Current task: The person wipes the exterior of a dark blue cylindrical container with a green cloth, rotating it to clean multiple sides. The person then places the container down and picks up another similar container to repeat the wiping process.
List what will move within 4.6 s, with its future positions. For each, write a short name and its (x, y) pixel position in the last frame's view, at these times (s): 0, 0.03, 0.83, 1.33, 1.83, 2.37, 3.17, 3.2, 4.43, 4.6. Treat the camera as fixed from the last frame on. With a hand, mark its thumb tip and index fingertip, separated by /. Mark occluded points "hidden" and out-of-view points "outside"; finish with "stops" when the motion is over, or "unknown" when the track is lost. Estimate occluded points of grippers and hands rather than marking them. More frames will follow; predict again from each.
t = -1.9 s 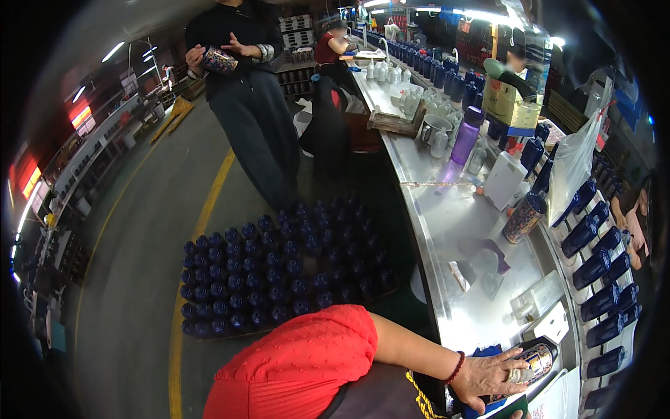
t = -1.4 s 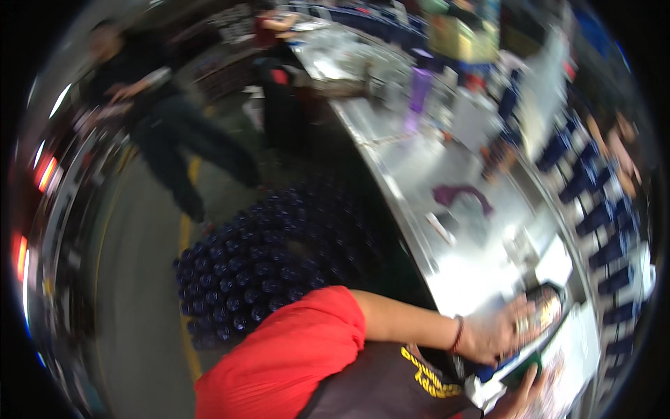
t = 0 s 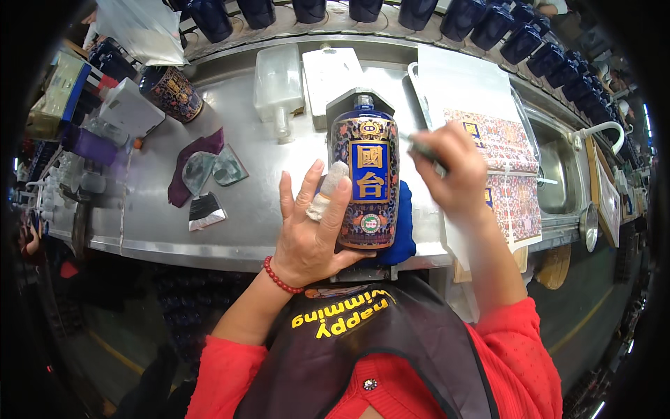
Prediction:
dark blue bottle with ornate floral decal: (366, 178) (367, 178) (365, 180) (367, 179) (363, 177) (360, 169) (352, 183) (352, 185) (116, 207) (118, 192)
flat green scraper: (423, 152) (407, 169) (395, 141) (410, 165) (427, 195) (449, 205) hidden hidden hidden (342, 225)
left hand: (371, 254)/(342, 179) (371, 257)/(343, 178) (335, 226)/(317, 151) (346, 190)/(349, 130) (339, 192)/(348, 140) (380, 280)/(394, 233) (354, 103)/(362, 118) (350, 104)/(359, 117) (85, 195)/(79, 194) (93, 174)/(86, 176)
right hand: (402, 172)/(405, 151) (398, 186)/(399, 166) (389, 164)/(393, 155) (408, 155)/(408, 152) (427, 192)/(430, 188) (447, 199)/(450, 193) (382, 245)/(398, 205) (384, 246)/(400, 208) (340, 237)/(328, 214) (343, 227)/(333, 200)

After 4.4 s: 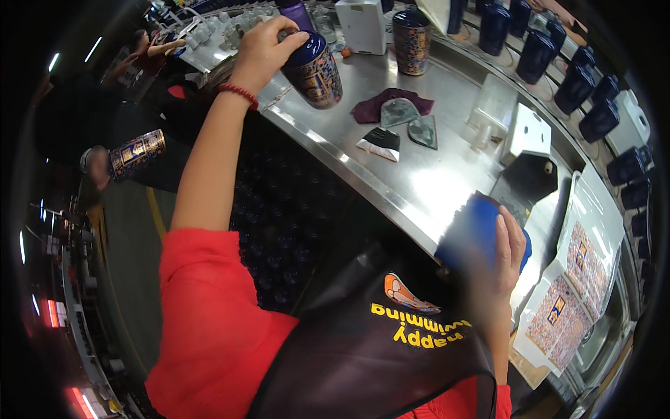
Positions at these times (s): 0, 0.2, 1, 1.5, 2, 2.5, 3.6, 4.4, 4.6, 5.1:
dark blue bottle with ornate floral decal: (312, 71) (307, 67) (309, 56) stops
dark blue bottle with ornate floral decal: (137, 153) (137, 153) (137, 153) (133, 177) (135, 175) (165, 166) (332, 126) (533, 220) stops
flat green scraper: hidden (487, 235) (457, 201) (241, 197) (212, 195) (245, 198) (381, 238) (496, 311) (480, 302) (536, 228)
left hand: (307, 36)/(297, 31) (308, 34)/(298, 30) (186, 170)/(197, 152) (118, 189)/(129, 163) (126, 185)/(135, 163) (149, 167)/(157, 145) (279, 75)/(310, 70) (542, 142)/(548, 173) (533, 146)/(530, 165) (489, 266)/(512, 198)
right hand: (475, 244)/(497, 216) (482, 238)/(498, 211) (449, 206)/(451, 163) (228, 190)/(226, 169) (201, 189)/(197, 174) (234, 197)/(230, 172) (365, 239)/(377, 190) (508, 300)/(502, 270) (490, 296)/(485, 273) (535, 250)/(544, 243)

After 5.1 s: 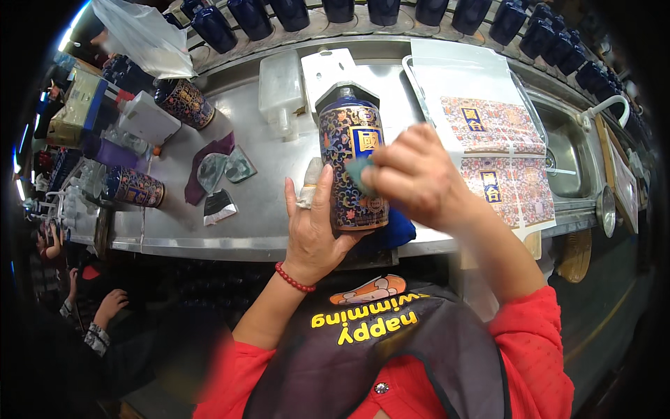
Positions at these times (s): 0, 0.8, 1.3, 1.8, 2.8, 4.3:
flat green scraper: (362, 174) (379, 195) (411, 132) (405, 134) (391, 131) hidden
left hand: (369, 228)/(326, 166) (366, 238)/(319, 171) (349, 180)/(358, 132) (351, 176)/(362, 139) (331, 185)/(341, 140) (324, 90)/(346, 104)
right hand: (383, 189)/(380, 181) (379, 205)/(379, 191) (406, 123)/(410, 126) (395, 143)/(401, 134) (385, 152)/(389, 136) (378, 222)/(378, 181)

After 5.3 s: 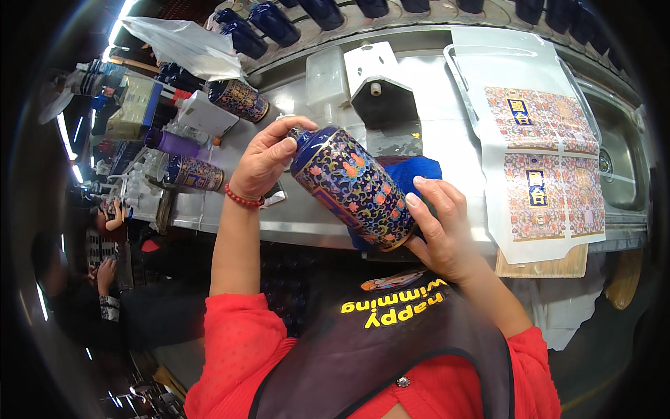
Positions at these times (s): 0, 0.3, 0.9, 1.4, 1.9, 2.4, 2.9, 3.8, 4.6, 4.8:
dark blue bottle with ornate floral decal: (354, 189) (352, 190) (335, 200) (275, 235) (255, 231) (249, 240) (250, 238) (241, 236) (262, 211) (354, 183)
flat green scraper: hidden hidden hidden hidden hidden (334, 273) (322, 282) (308, 284) (327, 284) (382, 277)
left hand: (291, 141)/(312, 125) (291, 146)/(306, 127) (269, 154)/(285, 138) (203, 204)/(217, 187) (179, 214)/(193, 209) (170, 232)/(181, 217) (173, 230)/(185, 215) (172, 220)/(181, 217) (156, 180)/(189, 155) (270, 90)/(307, 95)
right hand: (406, 226)/(405, 198) (409, 226)/(407, 197) (402, 231)/(397, 203) (344, 260)/(330, 205) (321, 236)/(312, 194) (307, 241)/(296, 230) (301, 248)/(289, 256) (287, 253)/(276, 263) (317, 251)/(298, 248) (379, 257)/(368, 247)

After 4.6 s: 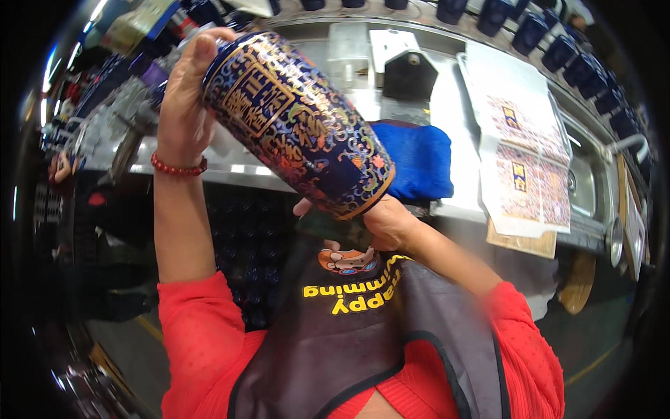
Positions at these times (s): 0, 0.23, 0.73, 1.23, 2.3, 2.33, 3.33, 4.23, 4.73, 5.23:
dark blue bottle with ornate floral decal: (299, 124) (397, 122) (422, 132) (407, 127) (412, 117) (412, 117) (410, 115) stops
flat green scraper: (337, 228) (394, 227) hidden hidden (450, 171) (442, 171) (422, 186) (417, 193) (415, 198) (421, 200)
left hand: (199, 42)/(239, 40) (355, 15)/(376, 36) (411, 56)/(420, 75) (393, 46)/(410, 70) (398, 182)/(377, 111) (399, 179)/(379, 110) (406, 172)/(388, 99) (410, 170)/(389, 96) (410, 169)/(388, 95) (408, 171)/(391, 101)
right hand: (336, 188)/(307, 186) (396, 204)/(381, 197) (440, 192)/(467, 156) (423, 185)/(441, 147) (439, 176)/(453, 150) (437, 180)/(446, 156) (436, 200)/(432, 181) (433, 202)/(427, 185) (433, 202)/(424, 182) (433, 204)/(429, 185)

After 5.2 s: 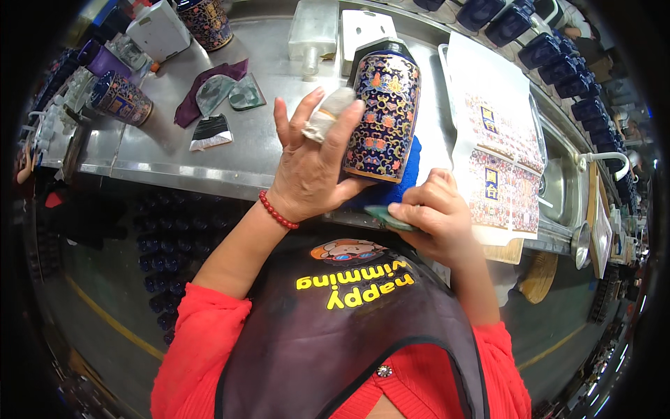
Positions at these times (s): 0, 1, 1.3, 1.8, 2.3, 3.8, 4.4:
flat green scraper: (388, 217) (421, 181) (423, 181) (421, 182) (421, 184) (426, 187) hidden
left hand: (374, 179)/(363, 104) (342, 194)/(361, 181) (358, 201)/(380, 188) (367, 204)/(387, 191) (359, 197)/(381, 190) (349, 200)/(369, 189) (334, 59)/(353, 68)
right hand: (401, 218)/(400, 203) (416, 176)/(422, 175) (416, 175)/(421, 173) (413, 179)/(421, 178) (418, 178)/(422, 178) (423, 176)/(426, 175) (397, 196)/(411, 152)

